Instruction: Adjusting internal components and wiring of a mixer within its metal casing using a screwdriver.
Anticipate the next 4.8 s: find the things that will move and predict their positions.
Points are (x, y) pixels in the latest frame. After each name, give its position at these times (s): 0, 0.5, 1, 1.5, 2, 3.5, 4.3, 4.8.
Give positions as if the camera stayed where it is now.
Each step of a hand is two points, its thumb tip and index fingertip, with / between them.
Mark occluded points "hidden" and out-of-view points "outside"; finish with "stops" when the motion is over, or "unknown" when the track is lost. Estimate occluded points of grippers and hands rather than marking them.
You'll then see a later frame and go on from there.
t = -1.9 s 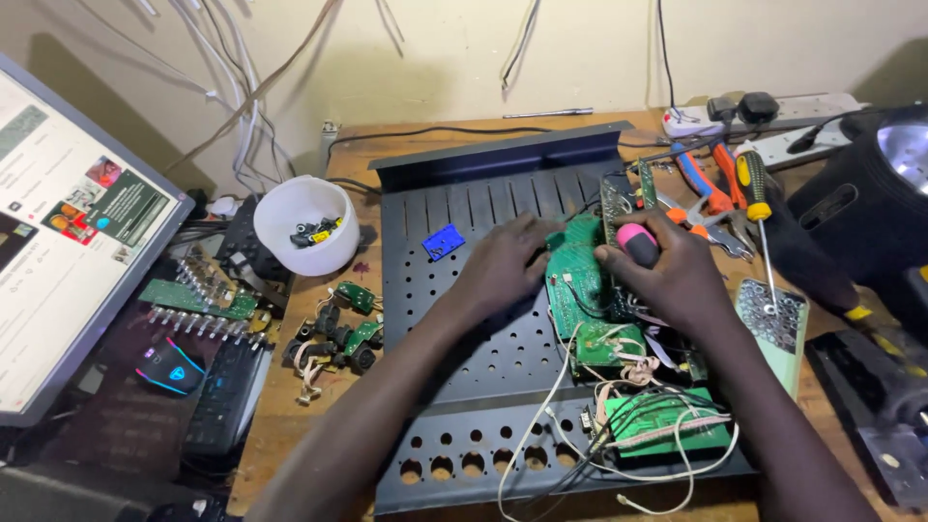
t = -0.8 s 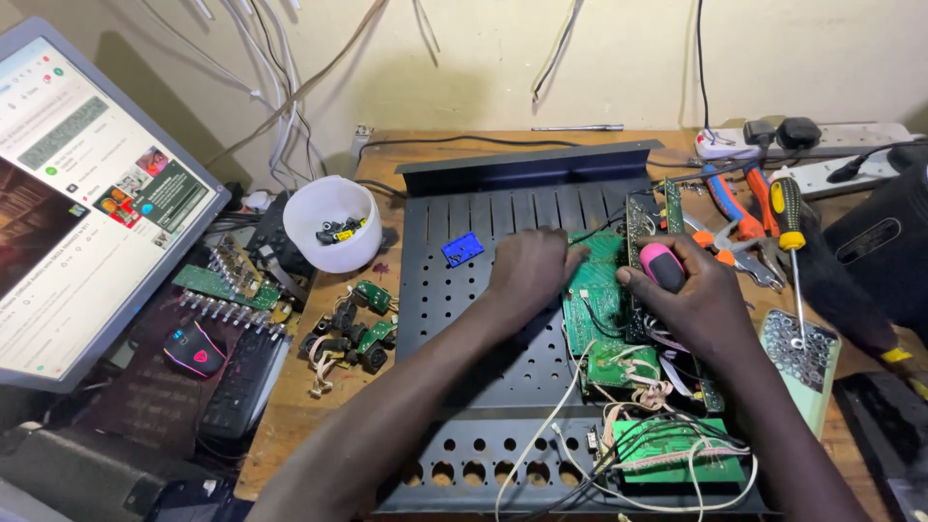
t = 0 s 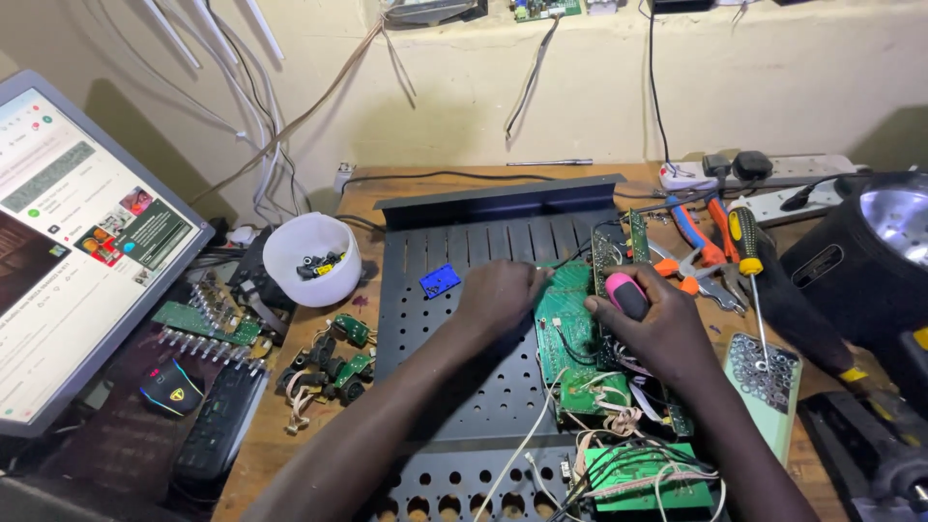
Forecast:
pink-handled screwdriver: (626, 294) (626, 295) (627, 294) (628, 291) (625, 291) (528, 235) (531, 229) (533, 228)
green rectangular circuit board: (608, 283) (607, 280) (606, 283) (608, 275) (606, 278) (570, 291) stops
left hand: (551, 272)/(527, 299) (544, 286)/(536, 283) (503, 220)/(510, 203) (534, 77)/(547, 56) (515, 103)/(543, 79) (489, 281)/(508, 282) (481, 316)/(521, 298) (479, 313)/(519, 309)
right hand: (590, 306)/(608, 278) (589, 303)/(606, 276) (587, 301)/(603, 293) (592, 296)/(604, 283) (588, 296)/(601, 280) (533, 260)/(521, 254) (537, 262)/(524, 253) (540, 260)/(530, 251)

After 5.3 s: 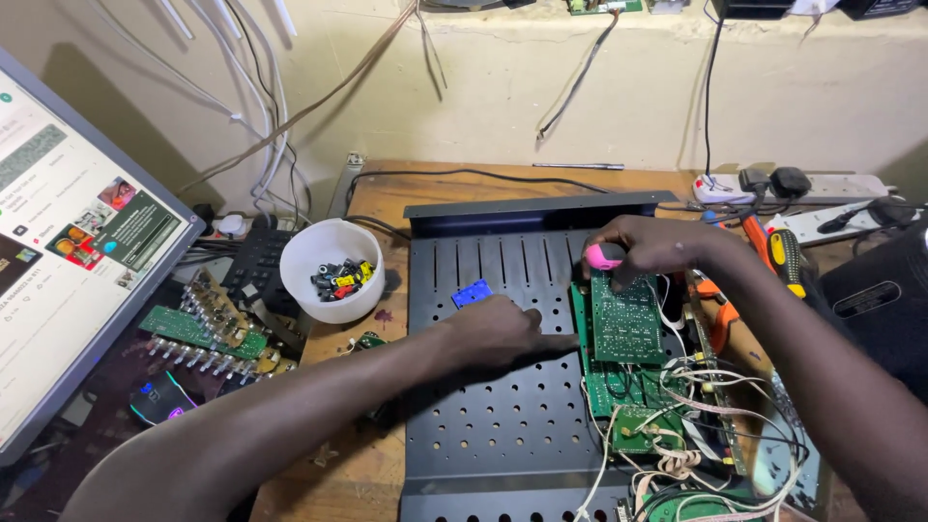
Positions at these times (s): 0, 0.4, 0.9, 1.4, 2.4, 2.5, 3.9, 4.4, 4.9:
pink-handled screwdriver: (603, 257) (602, 257) (608, 257) (608, 262) (835, 219) (812, 230) (751, 302) stops
small blue plastic tray: outside outside outside outside outside outside outside (529, 238) (521, 264)
small brass standoff: hidden hidden hidden (535, 289) (570, 305) (569, 303) (552, 306) (539, 290) (528, 275)
left hand: (529, 341)/(553, 341) (530, 338)/(529, 341) (551, 351)/(553, 347) (534, 288)/(556, 270) (576, 302)/(581, 286) (576, 301)/(579, 290) (574, 310)/(578, 302) (491, 249)/(489, 238) (514, 262)/(518, 254)
right hand: (609, 291)/(600, 280) (611, 290)/(594, 280) (612, 292)/(603, 280) (613, 290)/(600, 278) (776, 214)/(796, 198) (766, 223)/(782, 208) outside (557, 236)/(549, 232) (583, 242)/(575, 230)

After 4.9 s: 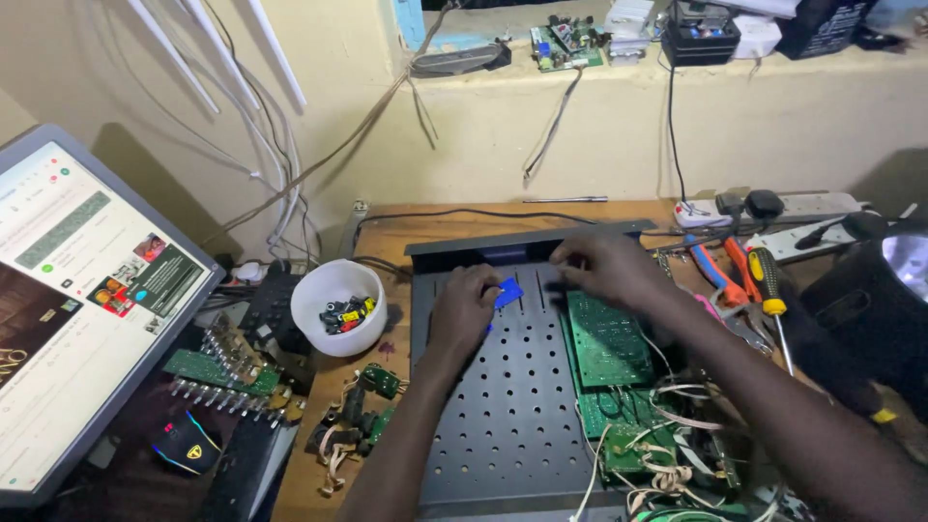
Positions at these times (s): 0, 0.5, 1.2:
green rectangular circuit board: (608, 341) (597, 349) (650, 334)
left hand: (500, 292)/(503, 284) (567, 385)/(575, 364) (618, 388)/(588, 373)
right hand: (560, 271)/(554, 260) (592, 403)/(572, 300) (634, 385)/(644, 280)

